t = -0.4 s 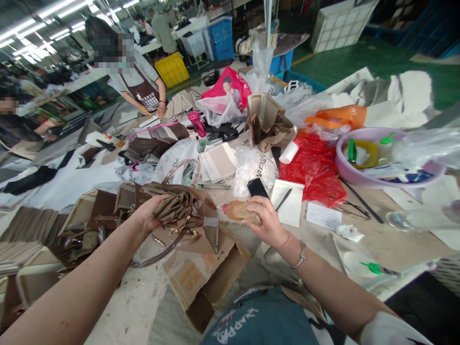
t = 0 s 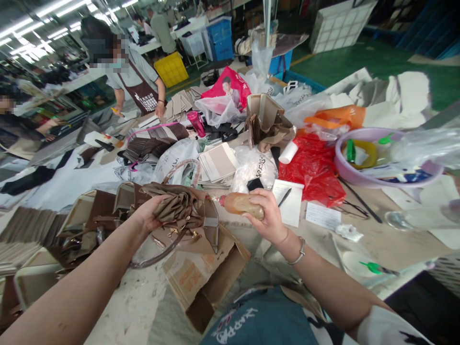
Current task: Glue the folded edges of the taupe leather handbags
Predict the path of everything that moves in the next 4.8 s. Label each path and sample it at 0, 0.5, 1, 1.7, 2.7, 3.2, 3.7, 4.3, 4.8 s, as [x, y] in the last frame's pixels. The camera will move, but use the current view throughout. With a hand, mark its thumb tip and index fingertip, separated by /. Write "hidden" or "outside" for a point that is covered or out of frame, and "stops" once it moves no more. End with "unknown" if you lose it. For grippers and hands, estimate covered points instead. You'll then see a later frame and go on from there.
amber glue squeeze bottle: [240, 204] [240, 219] [241, 210] [244, 212] [243, 217] [243, 221] [242, 224] stops
right hand: [244, 214]/[250, 201] [244, 225]/[246, 214] [244, 216]/[249, 205] [247, 219]/[251, 208] [246, 221]/[249, 211] [246, 224]/[248, 214] stops

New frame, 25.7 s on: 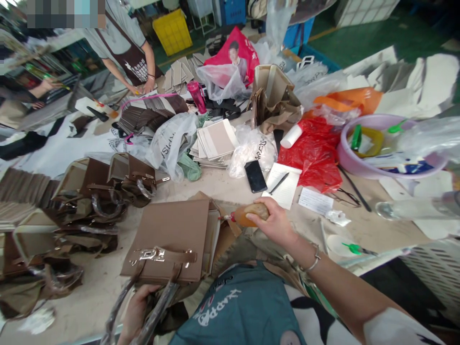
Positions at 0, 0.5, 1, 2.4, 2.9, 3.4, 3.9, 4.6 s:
amber glue squeeze bottle: [249, 215] [244, 233] [242, 221] [240, 225] [238, 225] [239, 224] [240, 218] [242, 204]
taupe leather handbag: hidden hidden [165, 247] [169, 237] [173, 221] [174, 218] [175, 215] [174, 212]
right hand: [250, 214]/[254, 205] [246, 230]/[249, 221] [243, 219]/[246, 212] [243, 223]/[247, 216] [245, 230]/[239, 224] [248, 231]/[240, 225] [247, 224]/[243, 216] [244, 208]/[246, 199]

